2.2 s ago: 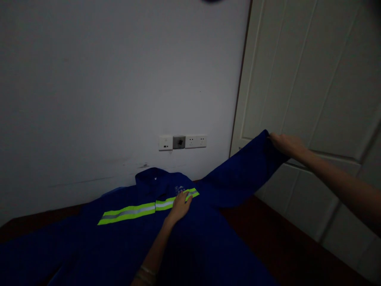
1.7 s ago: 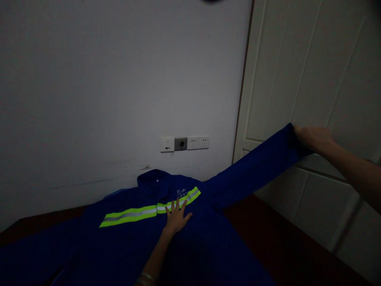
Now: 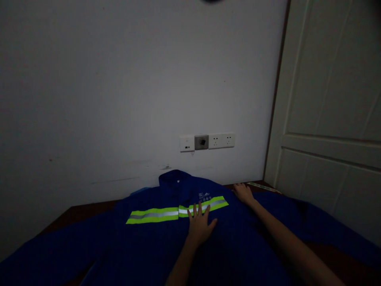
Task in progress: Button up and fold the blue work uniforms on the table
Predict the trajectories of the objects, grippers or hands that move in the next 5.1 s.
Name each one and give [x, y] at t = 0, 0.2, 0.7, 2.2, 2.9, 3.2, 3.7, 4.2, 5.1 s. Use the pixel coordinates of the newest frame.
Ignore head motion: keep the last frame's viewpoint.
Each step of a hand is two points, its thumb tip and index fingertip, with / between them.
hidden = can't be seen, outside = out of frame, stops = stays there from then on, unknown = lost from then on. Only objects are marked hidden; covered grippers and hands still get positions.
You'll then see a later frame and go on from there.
blue work jacket with reflective stripe: [180, 245] [179, 245] [180, 250] outside outside [178, 276] [177, 253] [178, 250] [179, 249]
left hand: [216, 219]/[209, 205] [215, 217]/[208, 204] [215, 216]/[208, 204] [86, 282]/[85, 281] [85, 258]/[81, 253] [126, 207]/[123, 206] [158, 189]/[159, 188] [164, 183]/[164, 182] [160, 191]/[161, 189]
right hand: [234, 190]/[235, 188] [234, 189]/[235, 187] [237, 208]/[236, 199] [264, 248]/[269, 248] [248, 219]/[254, 216] [213, 191]/[216, 188] [182, 183]/[185, 181] [176, 196]/[180, 185] [195, 183]/[194, 181]

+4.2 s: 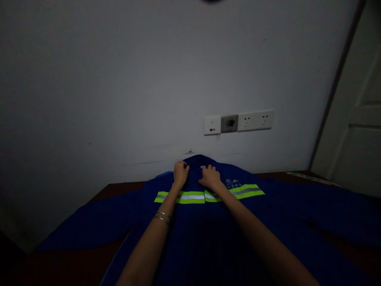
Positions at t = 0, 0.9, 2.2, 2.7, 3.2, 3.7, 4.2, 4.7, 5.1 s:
blue work jacket with reflective stripe: [206, 231] [206, 230] [206, 223] [207, 223] [207, 224] [207, 225] [208, 227] stops
left hand: [188, 166]/[188, 166] [184, 174]/[184, 172] [196, 163]/[197, 158] [197, 162]/[200, 156] [202, 164]/[205, 160] [209, 173]/[211, 161] [208, 169]/[210, 168] [208, 165]/[208, 164] [198, 165]/[198, 162]
right hand: [201, 180]/[204, 169] [221, 167]/[219, 166] [218, 166]/[215, 161] [226, 161]/[224, 157] [225, 160]/[222, 157] [222, 167]/[220, 166] [225, 159]/[222, 159] [214, 166]/[211, 163] [216, 161]/[214, 161]

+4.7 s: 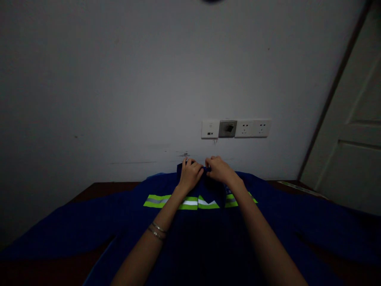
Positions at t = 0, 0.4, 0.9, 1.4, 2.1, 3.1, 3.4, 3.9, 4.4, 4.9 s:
left hand: [203, 170]/[203, 169] [193, 169]/[193, 166] [187, 167]/[188, 167] [185, 166]/[186, 164] [178, 169]/[179, 172] [184, 167]/[185, 167] [185, 166]/[185, 167] [183, 164]/[183, 164] stops
right hand: [209, 172]/[207, 168] [212, 167]/[209, 166] [212, 169]/[207, 165] [201, 169]/[198, 169] [201, 168]/[198, 167] [186, 176]/[186, 178] [184, 181]/[184, 177] [184, 188]/[185, 188] [195, 177]/[196, 177] [207, 171]/[207, 168]

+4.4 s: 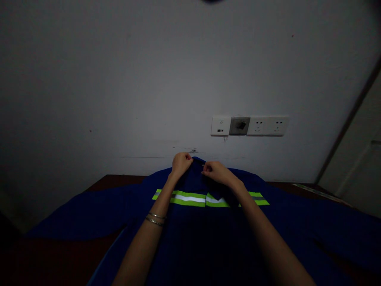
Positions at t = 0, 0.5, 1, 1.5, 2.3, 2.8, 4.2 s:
left hand: [191, 159]/[191, 160] [191, 160]/[191, 160] [222, 181]/[221, 182] [228, 193]/[223, 190] [223, 196]/[222, 197] [226, 196]/[218, 194] [188, 163]/[192, 157]
right hand: [203, 174]/[205, 174] [216, 169]/[215, 166] [218, 162]/[217, 161] [218, 160]/[217, 160] [221, 158]/[219, 158] [221, 156]/[219, 156] [226, 164]/[222, 162]

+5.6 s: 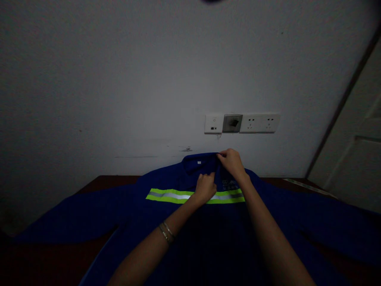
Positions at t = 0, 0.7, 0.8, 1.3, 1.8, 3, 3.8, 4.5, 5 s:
left hand: [213, 184]/[214, 177] [186, 161]/[185, 158] [184, 162]/[185, 160] [185, 162]/[187, 160] [187, 166]/[188, 163] [180, 165]/[186, 162] [180, 162]/[181, 160] [182, 163]/[180, 161] [180, 169]/[180, 163]
right hand: [218, 154]/[217, 155] [218, 156]/[217, 157] [218, 157]/[217, 157] [219, 160]/[218, 157] [210, 160]/[209, 160] [220, 163]/[219, 161] [217, 166]/[216, 161] [215, 161]/[215, 158] [214, 168]/[213, 162]

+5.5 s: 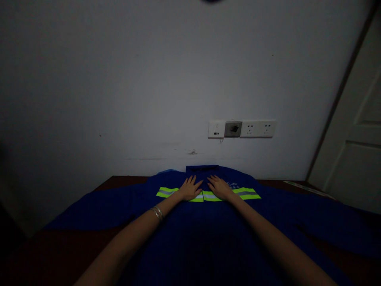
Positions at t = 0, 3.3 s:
blue work jacket with reflective stripe: [204, 226] [199, 238]
left hand: [202, 191]/[202, 182] [82, 188]/[83, 191]
right hand: [209, 184]/[208, 178] [170, 233]/[169, 223]

